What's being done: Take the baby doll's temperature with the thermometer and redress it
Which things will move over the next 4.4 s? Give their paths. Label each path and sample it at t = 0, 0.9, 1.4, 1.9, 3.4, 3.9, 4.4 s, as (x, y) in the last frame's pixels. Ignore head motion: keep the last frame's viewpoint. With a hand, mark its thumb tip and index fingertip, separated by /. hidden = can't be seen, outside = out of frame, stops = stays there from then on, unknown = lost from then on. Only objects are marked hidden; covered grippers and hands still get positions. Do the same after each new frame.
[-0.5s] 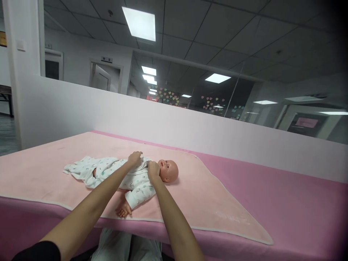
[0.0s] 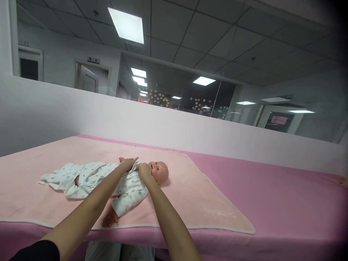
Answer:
left hand: (135, 166)/(139, 158) (135, 165)/(131, 162) (138, 169)/(132, 162) stops
right hand: (141, 169)/(139, 170) (144, 167)/(140, 165) (154, 166)/(151, 165) (162, 161)/(160, 165) (157, 163)/(155, 164) (159, 163)/(158, 159) (158, 164)/(156, 163)

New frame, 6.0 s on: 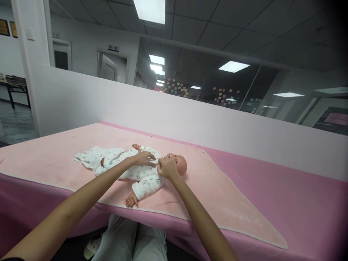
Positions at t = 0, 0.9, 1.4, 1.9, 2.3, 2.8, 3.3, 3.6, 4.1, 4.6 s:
thermometer with blue end: hidden (156, 158) (161, 163) (183, 193) (178, 195) stops
left hand: (157, 163)/(155, 161) (155, 156)/(153, 160) (154, 163)/(155, 164) (146, 167)/(147, 168) (145, 167)/(147, 168) (160, 161)/(161, 161) (156, 160)/(157, 161) (154, 159)/(156, 159) (155, 161)/(158, 159) (156, 164)/(159, 161)
right hand: (161, 165)/(161, 166) (161, 159)/(161, 162) (174, 165)/(170, 173) (190, 199)/(187, 201) (175, 192)/(176, 190) (159, 164)/(158, 161) (159, 166)/(158, 164) (159, 167)/(157, 165) (160, 165)/(157, 163) (160, 165)/(159, 163)

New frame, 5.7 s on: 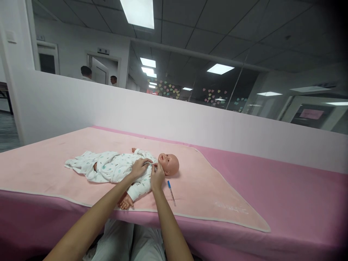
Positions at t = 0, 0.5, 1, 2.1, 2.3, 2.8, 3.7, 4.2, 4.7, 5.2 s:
left hand: (148, 163)/(152, 163) (150, 164)/(154, 162) (148, 163)/(151, 161) (138, 165)/(140, 159) (139, 165)/(142, 160) (139, 165)/(142, 160) (141, 165)/(143, 162) stops
right hand: (154, 165)/(153, 165) (155, 165)/(152, 165) (151, 166)/(150, 166) (142, 164)/(142, 164) (143, 165)/(142, 164) (145, 163)/(144, 163) stops

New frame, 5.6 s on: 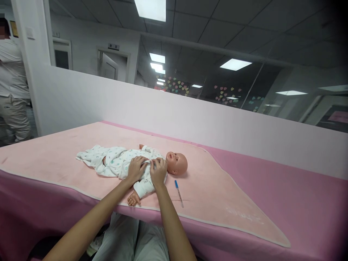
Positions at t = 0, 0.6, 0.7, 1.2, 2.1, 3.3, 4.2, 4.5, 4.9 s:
left hand: (148, 162)/(149, 161) (147, 162)/(149, 162) (147, 161)/(148, 162) (146, 160)/(147, 162) (146, 162)/(147, 162) (136, 163)/(140, 161) stops
right hand: (153, 161)/(152, 162) (152, 161)/(151, 161) (152, 161)/(151, 161) (149, 162)/(150, 163) (150, 162)/(151, 163) (141, 161)/(142, 163) (141, 161)/(143, 162) (140, 162)/(143, 160) (139, 163)/(141, 163)

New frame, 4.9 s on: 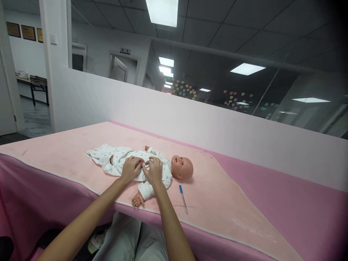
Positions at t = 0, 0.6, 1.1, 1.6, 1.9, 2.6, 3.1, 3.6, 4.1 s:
thermometer with blue end: (183, 199) (183, 199) (183, 200) (191, 169) (176, 176) (215, 180) (184, 180) (170, 167) (163, 166)
right hand: (144, 164)/(146, 165) (150, 165)/(149, 164) (183, 204)/(185, 206) (202, 177)/(197, 181) (195, 169)/(198, 182) (212, 177)/(206, 192) (196, 179)/(196, 191) (185, 170)/(180, 178) (174, 169)/(171, 177)

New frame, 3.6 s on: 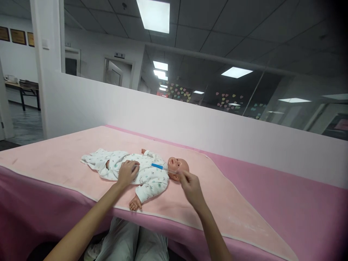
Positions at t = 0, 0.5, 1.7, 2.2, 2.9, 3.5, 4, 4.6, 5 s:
thermometer with blue end: (166, 169) (159, 169) (167, 175) (179, 196) stops
left hand: (137, 167)/(139, 167) (139, 165)/(141, 161) (145, 170)/(147, 166) (143, 167)/(146, 166) (161, 163)/(161, 166) (159, 163)/(161, 165) (154, 167)/(157, 166) (147, 166)/(149, 166) (147, 166)/(149, 166)
right hand: (180, 171)/(176, 180) (170, 171)/(167, 179) (178, 181)/(177, 178) (184, 204)/(182, 203) (162, 167)/(161, 169) (161, 167)/(159, 169) (163, 168)/(161, 169) (150, 169)/(148, 169) (150, 167)/(150, 168)

